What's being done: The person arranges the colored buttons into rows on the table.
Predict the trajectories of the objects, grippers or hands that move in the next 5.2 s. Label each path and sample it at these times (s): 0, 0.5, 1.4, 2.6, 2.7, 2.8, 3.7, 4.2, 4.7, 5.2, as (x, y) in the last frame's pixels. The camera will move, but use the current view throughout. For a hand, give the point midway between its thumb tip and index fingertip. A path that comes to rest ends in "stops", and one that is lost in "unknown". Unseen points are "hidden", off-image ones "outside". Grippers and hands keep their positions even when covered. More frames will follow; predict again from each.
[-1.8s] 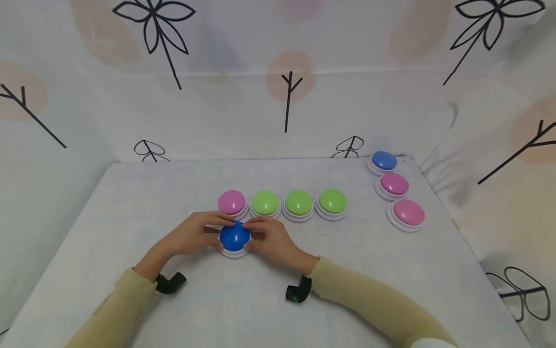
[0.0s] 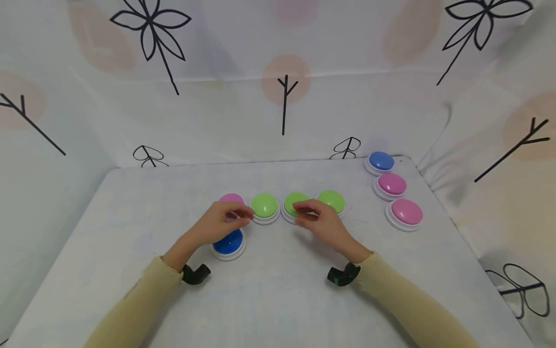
pink button: (405, 214) (405, 214) (405, 214) (405, 215) (405, 215) (405, 216) (400, 227) (399, 228) (393, 230) (379, 235)
left hand: (258, 220) (314, 219) (397, 212) (408, 220) (408, 220) (409, 221) (406, 222) (406, 222) (399, 225) (383, 230)
right hand: (302, 215) (349, 210) (424, 204) (422, 213) (422, 213) (423, 214) (420, 226) (419, 227) (413, 228) (398, 232)

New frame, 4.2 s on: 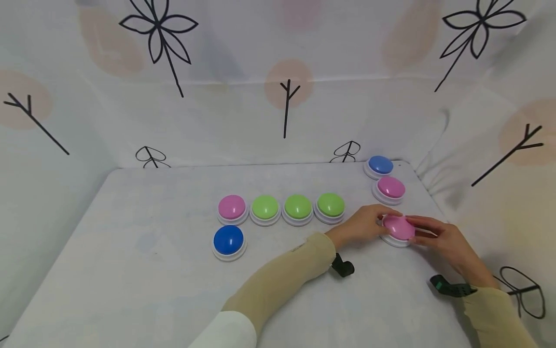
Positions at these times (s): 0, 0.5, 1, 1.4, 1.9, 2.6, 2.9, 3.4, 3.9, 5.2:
pink button: (398, 230) (393, 232) (379, 236) (366, 241) (343, 243) (306, 242) (290, 244) (270, 243) (264, 242) (263, 239)
left hand: (405, 224) (398, 227) (383, 232) (368, 237) (345, 240) (308, 240) (291, 243) (271, 243) (265, 242) (281, 229)
right hand: (417, 229) (412, 230) (398, 234) (382, 237) (358, 241) (322, 242) (306, 245) (286, 244) (280, 242) (307, 230)

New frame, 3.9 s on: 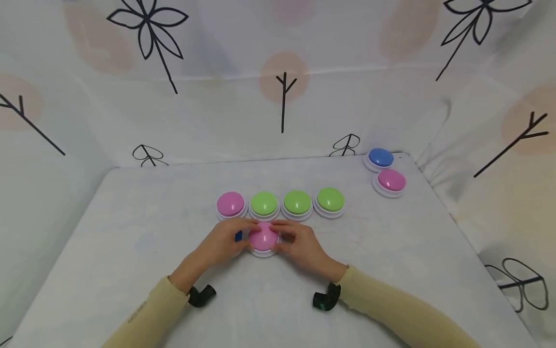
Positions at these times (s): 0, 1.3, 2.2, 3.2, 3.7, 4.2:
left hand: (264, 239) (280, 226) (372, 207) (406, 189) (402, 187) (399, 187)
right hand: (279, 238) (306, 226) (384, 202) (423, 189) (414, 184) (413, 186)

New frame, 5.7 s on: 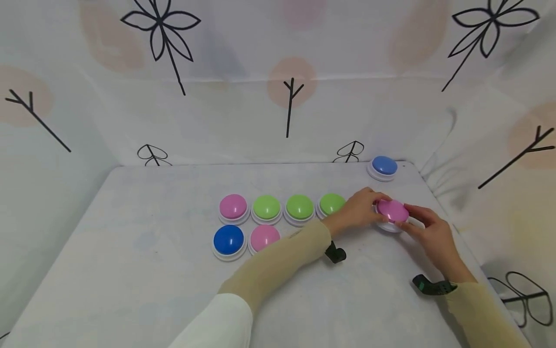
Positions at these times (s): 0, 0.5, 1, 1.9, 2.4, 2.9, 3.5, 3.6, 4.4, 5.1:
pink button: (392, 215) (381, 232) (367, 246) (330, 248) (309, 245) (302, 242) (303, 243) (304, 244) (312, 244) (312, 244)
left hand: (398, 211) (389, 228) (376, 241) (338, 246) (316, 243) (309, 242) (310, 242) (309, 242) (350, 210) (385, 166)
right hand: (411, 212) (400, 228) (383, 241) (347, 246) (325, 244) (318, 242) (319, 242) (319, 241) (358, 210) (409, 175)

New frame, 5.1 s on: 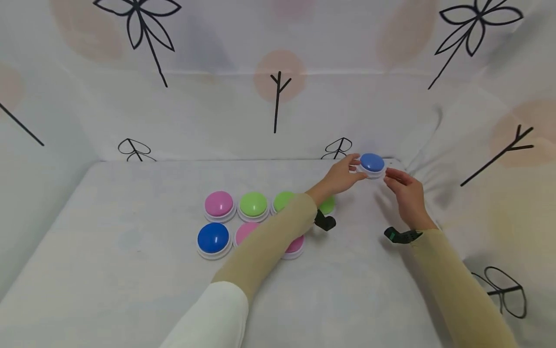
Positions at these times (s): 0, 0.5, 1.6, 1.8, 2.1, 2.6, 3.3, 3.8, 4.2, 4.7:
light blue button: (371, 165) (372, 163) (374, 166) (378, 166) (379, 169) (377, 177) (369, 199) (362, 214) (352, 230) (338, 238)
left hand: (373, 164) (375, 160) (379, 169) (379, 168) (379, 169) (379, 175) (373, 197) (367, 210) (358, 228) (343, 235)
right hand: (396, 173) (391, 160) (388, 164) (392, 166) (395, 168) (395, 176) (385, 199) (378, 213) (370, 228) (354, 236)

